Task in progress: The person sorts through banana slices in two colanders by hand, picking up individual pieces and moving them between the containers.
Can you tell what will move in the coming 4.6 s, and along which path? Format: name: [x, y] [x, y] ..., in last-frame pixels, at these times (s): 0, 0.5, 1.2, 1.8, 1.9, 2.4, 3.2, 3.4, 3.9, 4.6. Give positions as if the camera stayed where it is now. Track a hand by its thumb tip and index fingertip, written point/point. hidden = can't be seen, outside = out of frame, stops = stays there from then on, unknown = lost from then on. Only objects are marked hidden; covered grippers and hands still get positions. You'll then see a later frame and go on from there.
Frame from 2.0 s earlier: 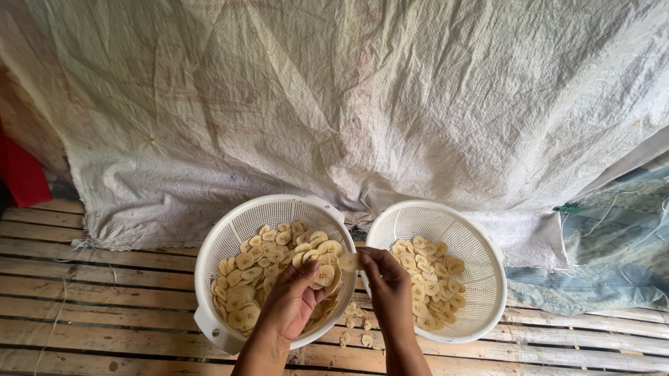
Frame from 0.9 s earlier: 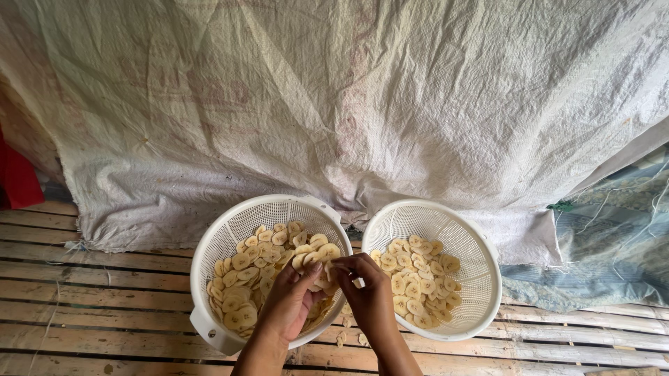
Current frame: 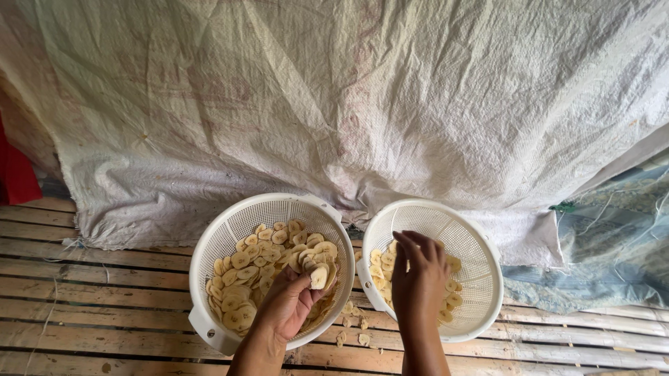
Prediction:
left hand: [311, 271]/[314, 258] [313, 267]/[311, 258] [305, 259]/[314, 259] [303, 259]/[316, 253] [304, 259]/[315, 253] [308, 261]/[320, 252] stops
right hand: [392, 242]/[391, 234] [378, 256]/[375, 250] [324, 277]/[322, 264] [326, 283]/[326, 263] [328, 281]/[324, 265] [365, 260]/[369, 241] [346, 271]/[345, 264] [409, 251]/[413, 235] [324, 275]/[323, 259] [340, 275]/[343, 258]

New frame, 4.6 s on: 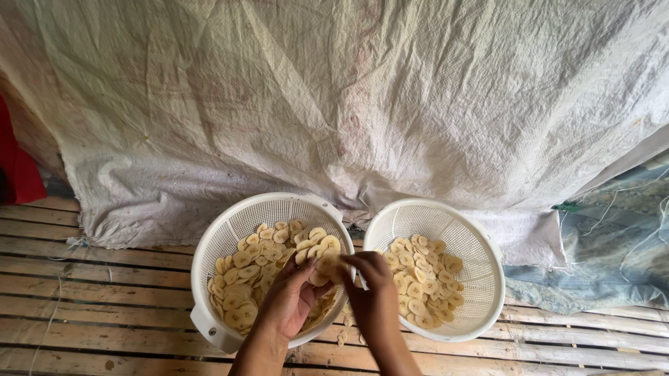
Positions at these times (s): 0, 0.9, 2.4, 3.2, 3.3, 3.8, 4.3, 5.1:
handful of banana slices: [319, 254] [315, 260] [316, 261] [318, 260] [318, 261] [323, 265] stops
left hand: [312, 261]/[321, 251] [313, 262]/[318, 255] [305, 259]/[312, 249] [308, 261]/[319, 253] [308, 261]/[319, 253] [314, 263]/[325, 256] [324, 270]/[334, 265] [317, 266]/[327, 257]
right hand: [342, 275]/[345, 258] [342, 269]/[336, 259] [408, 270]/[406, 257] [396, 261]/[394, 245] [396, 263]/[397, 244] [368, 271]/[362, 266] [341, 287]/[342, 265] [378, 273]/[384, 259]

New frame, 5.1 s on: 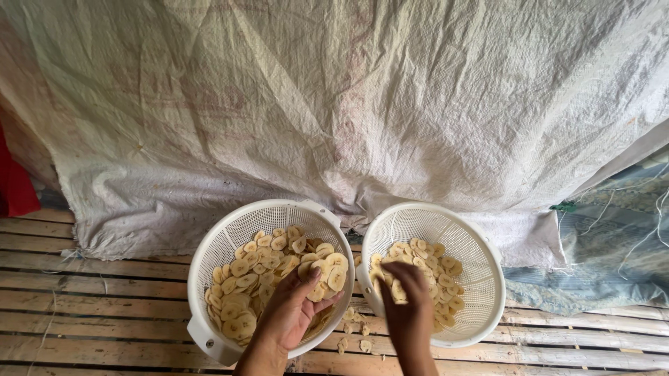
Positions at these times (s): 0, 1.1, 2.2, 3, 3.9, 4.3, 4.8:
handful of banana slices: [325, 270] [331, 274] [330, 270] [329, 277] [337, 282] [336, 280] [340, 286]
left hand: [316, 270]/[325, 261] [331, 293]/[335, 270] [325, 276]/[334, 272] [331, 279]/[342, 275] [328, 283]/[345, 273] [324, 279]/[342, 275] [328, 278]/[348, 274]
right hand: [377, 276]/[383, 262] [353, 283]/[360, 259] [349, 292]/[344, 276] [394, 268]/[390, 256] [394, 264]/[393, 255] [340, 296]/[339, 275] [402, 269]/[409, 253]

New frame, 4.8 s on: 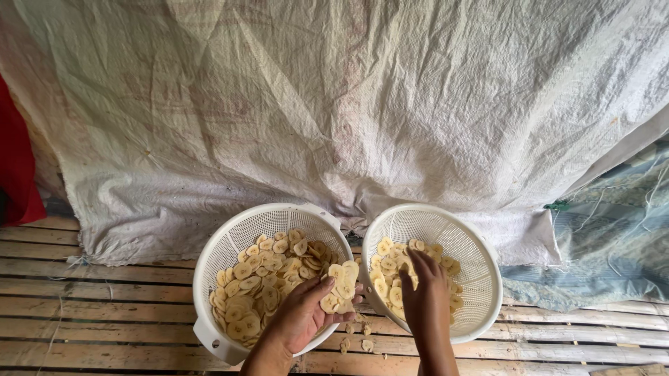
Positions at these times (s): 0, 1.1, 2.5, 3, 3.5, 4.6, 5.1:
handful of banana slices: [341, 286] [341, 284] [345, 287] [347, 292] [347, 293] [337, 298] [335, 301]
left hand: [329, 278]/[348, 274] [339, 292]/[344, 279] [338, 302]/[350, 278] [342, 295]/[352, 279] [343, 294]/[357, 284] [325, 280]/[349, 276] [329, 279]/[350, 283]
right hand: [400, 268]/[407, 252] [366, 284]/[370, 268] [399, 275]/[402, 267] [374, 277]/[372, 267] [369, 283]/[364, 287] [411, 257]/[418, 250] [346, 288]/[342, 276]

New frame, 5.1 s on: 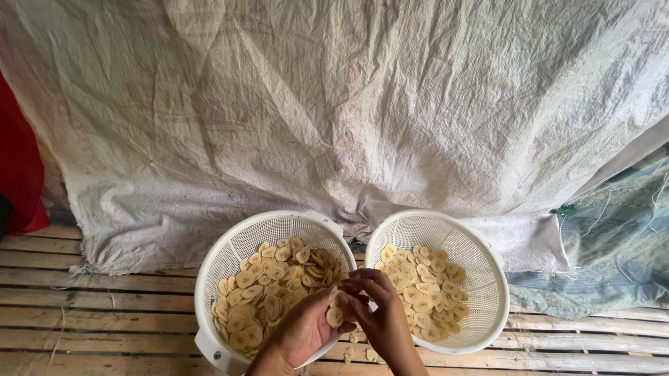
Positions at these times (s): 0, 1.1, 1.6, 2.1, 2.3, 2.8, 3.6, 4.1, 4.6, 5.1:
handful of banana slices: [337, 310] [341, 299] [332, 301] [330, 298] [330, 295] [328, 291] [339, 294] stops
left hand: [330, 288]/[352, 292] [340, 300]/[344, 297] [318, 286]/[338, 279] [317, 284]/[335, 276] [316, 284]/[335, 274] [313, 281]/[333, 271] [325, 289]/[342, 271] [326, 288]/[335, 271] [331, 291]/[334, 278] [332, 292]/[336, 278]
right hand: [347, 297]/[344, 284] [371, 288]/[372, 274] [384, 285]/[388, 272] [389, 281]/[385, 278] [385, 289]/[387, 276] [376, 287]/[380, 276] [333, 315]/[341, 288] [401, 280]/[395, 271] [343, 309]/[345, 281] [349, 302]/[349, 288]

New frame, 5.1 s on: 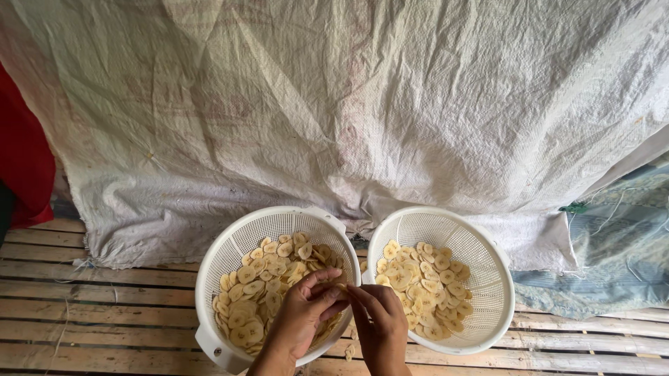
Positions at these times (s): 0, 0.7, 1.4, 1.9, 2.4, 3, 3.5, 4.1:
small clump of banana slices: hidden hidden hidden hidden hidden [284, 249] [333, 260] [344, 278]
left hand: [335, 288]/[339, 273] [339, 286]/[346, 277] [336, 248]/[344, 240] [250, 305]/[259, 276] [251, 297]/[256, 274] [280, 249]/[286, 238] [331, 255]/[336, 249] [346, 278]/[352, 267]
right hand: [351, 299]/[352, 284] [355, 308]/[355, 299] [404, 271]/[400, 258] [408, 271]/[405, 261] [393, 278]/[391, 266] [348, 271]/[348, 253] [350, 273]/[348, 256] [357, 277]/[358, 249]

